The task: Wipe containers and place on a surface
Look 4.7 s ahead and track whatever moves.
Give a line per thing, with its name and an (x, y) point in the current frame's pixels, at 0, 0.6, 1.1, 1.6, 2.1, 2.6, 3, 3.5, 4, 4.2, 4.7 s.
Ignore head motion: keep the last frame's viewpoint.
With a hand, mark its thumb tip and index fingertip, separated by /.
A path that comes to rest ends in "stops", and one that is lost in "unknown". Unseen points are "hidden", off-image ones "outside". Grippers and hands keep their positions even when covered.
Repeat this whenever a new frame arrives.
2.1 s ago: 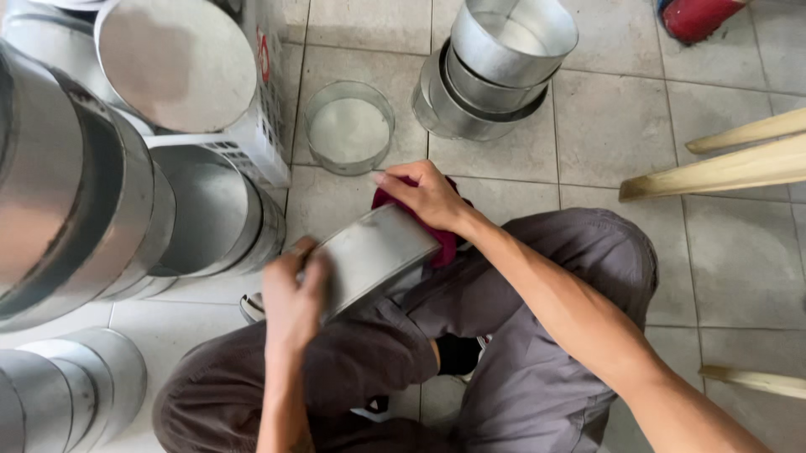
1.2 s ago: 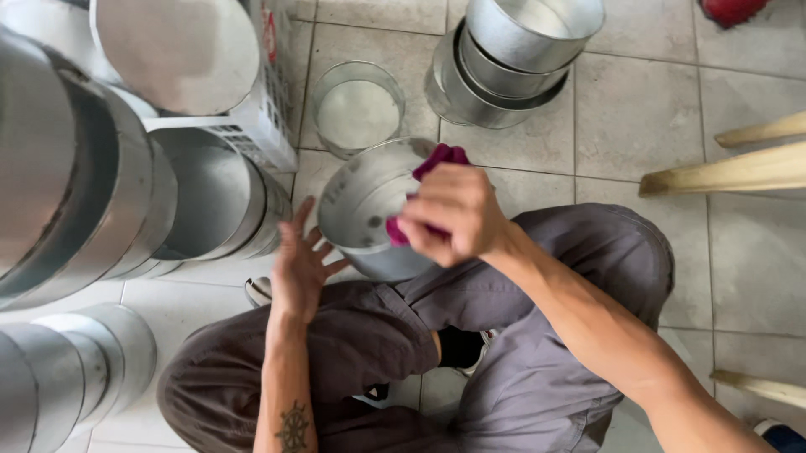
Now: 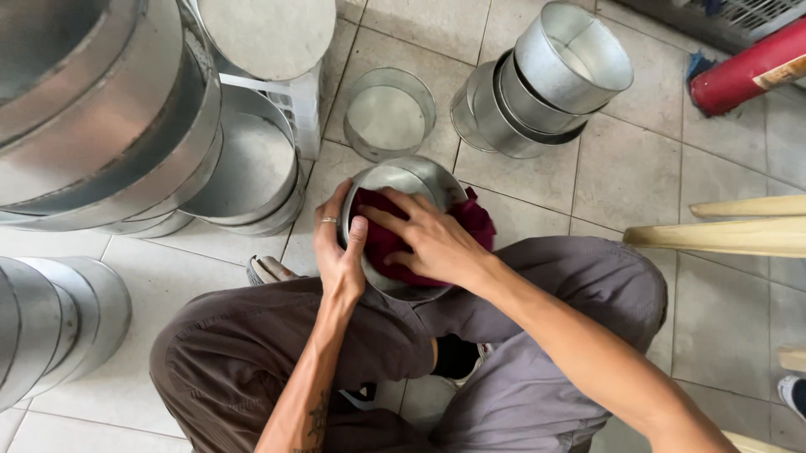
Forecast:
deep round metal pan with dark spots: (405, 226) (403, 228) (392, 211) (408, 249) (416, 247) (420, 249) (422, 246) (420, 244) (428, 249) (439, 248) (435, 263)
magenta cloth: (409, 237) (428, 282) (427, 272) (424, 241) (427, 249) (454, 190) (452, 278) (437, 215) (424, 190) (412, 178) (395, 197)
left hand: (364, 216)/(347, 180) (380, 226)/(360, 177) (395, 232)/(359, 185) (391, 233)/(378, 192) (405, 228)/(395, 185) (403, 234)/(404, 182) (407, 230)/(404, 184) (392, 224)/(389, 180) (379, 235)/(391, 184) (382, 227)/(396, 176) (378, 240)/(392, 204)
right hand: (387, 261)/(365, 211) (417, 284)/(408, 277) (381, 288)/(379, 287) (428, 238)/(424, 231) (431, 234)/(421, 229) (433, 212)/(431, 217) (411, 299)/(406, 299) (438, 225)/(440, 226) (422, 203)/(428, 208) (402, 195)/(409, 198) (392, 214)/(401, 223)

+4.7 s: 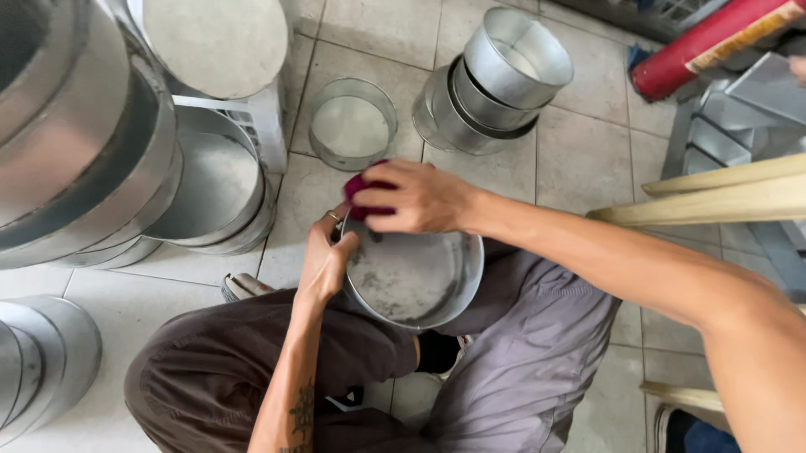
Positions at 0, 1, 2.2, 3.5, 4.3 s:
deep round metal pan with dark spots: (412, 258) (388, 194) (404, 157) (413, 133) (418, 240)
magenta cloth: (366, 195) (438, 193) (452, 192) (446, 203) (450, 193)
left hand: (354, 239)/(366, 204) (414, 223)/(361, 168) (423, 182)/(390, 103) (449, 214)/(398, 174) (398, 226)/(405, 159)
right hand: (364, 212)/(374, 219) (418, 158)/(444, 146) (431, 145)/(457, 141) (424, 160)/(441, 156) (396, 172)/(423, 162)

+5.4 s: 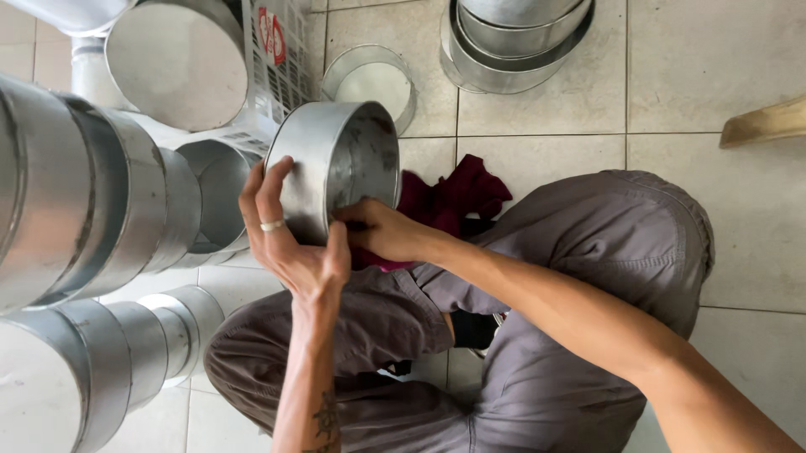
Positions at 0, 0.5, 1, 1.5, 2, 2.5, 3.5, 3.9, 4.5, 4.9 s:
deep round metal pan with dark spots: (334, 174) (348, 189) (383, 195) (376, 213) (353, 198) (358, 194) (404, 231) (380, 199) (365, 152) (394, 198)
magenta cloth: (435, 208) (426, 180) (459, 203) (467, 198) (450, 212) (459, 201) (477, 179) (469, 106) (401, 198) (430, 158)
left hand: (330, 232)/(287, 159) (308, 212)/(273, 159) (350, 201)/(318, 161) (349, 207)/(316, 169) (366, 212)/(313, 174) (353, 195)/(312, 155) (333, 173)/(342, 163) (347, 184)/(341, 214) (332, 193)/(350, 179) (368, 230)/(370, 256)
right hand: (337, 241)/(327, 244) (365, 163)/(360, 154) (334, 202)/(316, 192) (369, 193)/(349, 181) (353, 248)/(342, 255) (368, 239)/(368, 247) (444, 178)/(421, 161) (518, 55)/(487, 42) (343, 253)/(323, 210) (421, 94)/(402, 106)

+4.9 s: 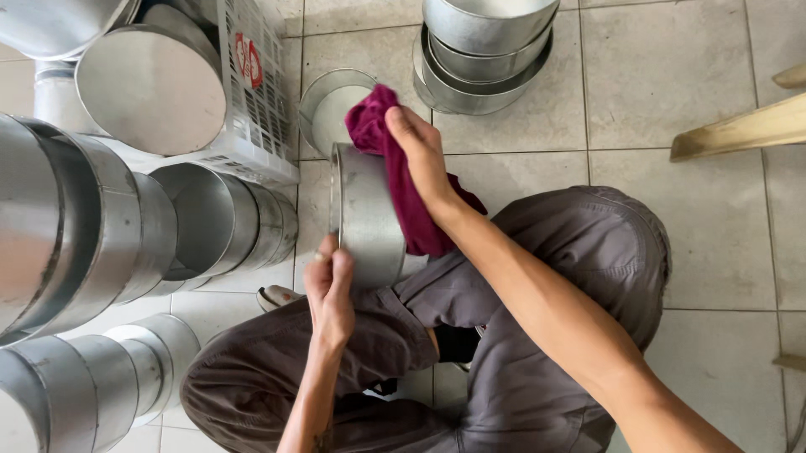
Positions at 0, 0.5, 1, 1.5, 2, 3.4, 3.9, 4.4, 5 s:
deep round metal pan with dark spots: (371, 216) (352, 228) (353, 225) (326, 163) (287, 172) outside outside outside outside
magenta cloth: (405, 176) (389, 210) (420, 199) (358, 214) (372, 221) (234, 336) (265, 300) (279, 304) (268, 310)
left hand: (346, 249)/(349, 274) (328, 236)/(345, 245) (305, 248)/(318, 254) (262, 212)/(279, 213) (193, 202)/(235, 210) outside unknown
right hand: (395, 116)/(377, 127) (343, 162)/(332, 144) (401, 125)/(382, 124) (355, 233)/(322, 214) (384, 271)/(335, 263) (181, 334)/(159, 343) (203, 296)/(182, 306) (231, 281)/(208, 289) (206, 309)/(193, 322)

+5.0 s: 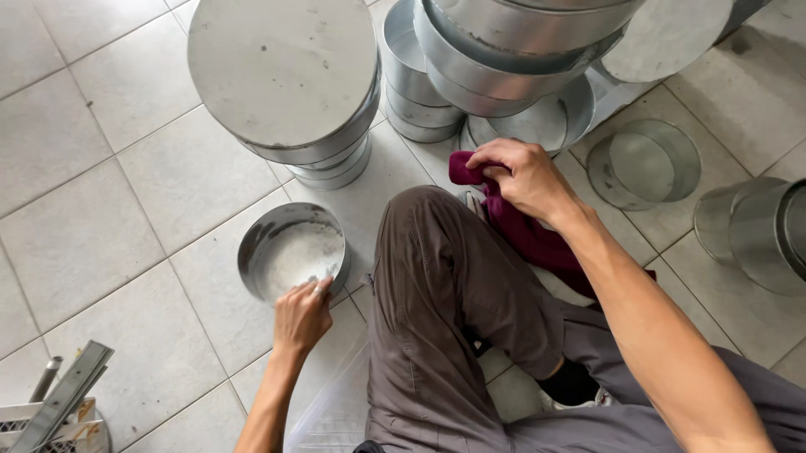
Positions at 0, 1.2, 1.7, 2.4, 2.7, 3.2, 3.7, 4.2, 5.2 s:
deep round metal pan with dark spots: (292, 254) (342, 203) stops
magenta cloth: (523, 220) (726, 252) outside outside outside (686, 247) (639, 220) (656, 242) (648, 221)
shallow round metal pan: outside outside outside outside outside (559, 230) (582, 215) (596, 227) (570, 207)
left hand: (325, 293)/(331, 281) (656, 261)/(652, 229) outside outside outside (566, 212)/(549, 209) (573, 223)/(573, 232) (577, 221)/(573, 239) (553, 208)/(567, 203)
right hand: (483, 171)/(471, 169) (754, 233)/(776, 240) outside outside outside (658, 237)/(679, 231) (613, 206)/(606, 196) (653, 198)/(636, 190) (655, 204)/(640, 200)

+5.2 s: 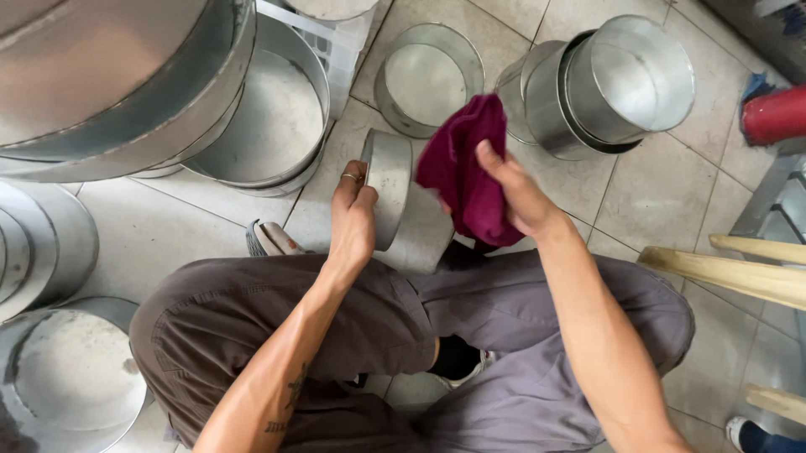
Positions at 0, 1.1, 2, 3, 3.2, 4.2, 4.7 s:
magenta cloth: (469, 170) (478, 161) (503, 132) (452, 191) (463, 182) (461, 185) (471, 195)
shallow round metal pan: (387, 189) (374, 185) (379, 186) (407, 209) (418, 210) (415, 218) (418, 226)
left hand: (371, 199)/(383, 182) (371, 190)/(379, 184) (376, 174)/(378, 189) (394, 206)/(402, 218) (408, 206)/(418, 218) (399, 214)/(402, 230) (388, 214)/(385, 237)
right hand: (466, 153)/(452, 144) (449, 99)/(435, 84) (505, 79)/(484, 44) (430, 199)/(424, 188) (442, 168)/(433, 159) (447, 163)/(430, 151) (455, 155)/(440, 169)

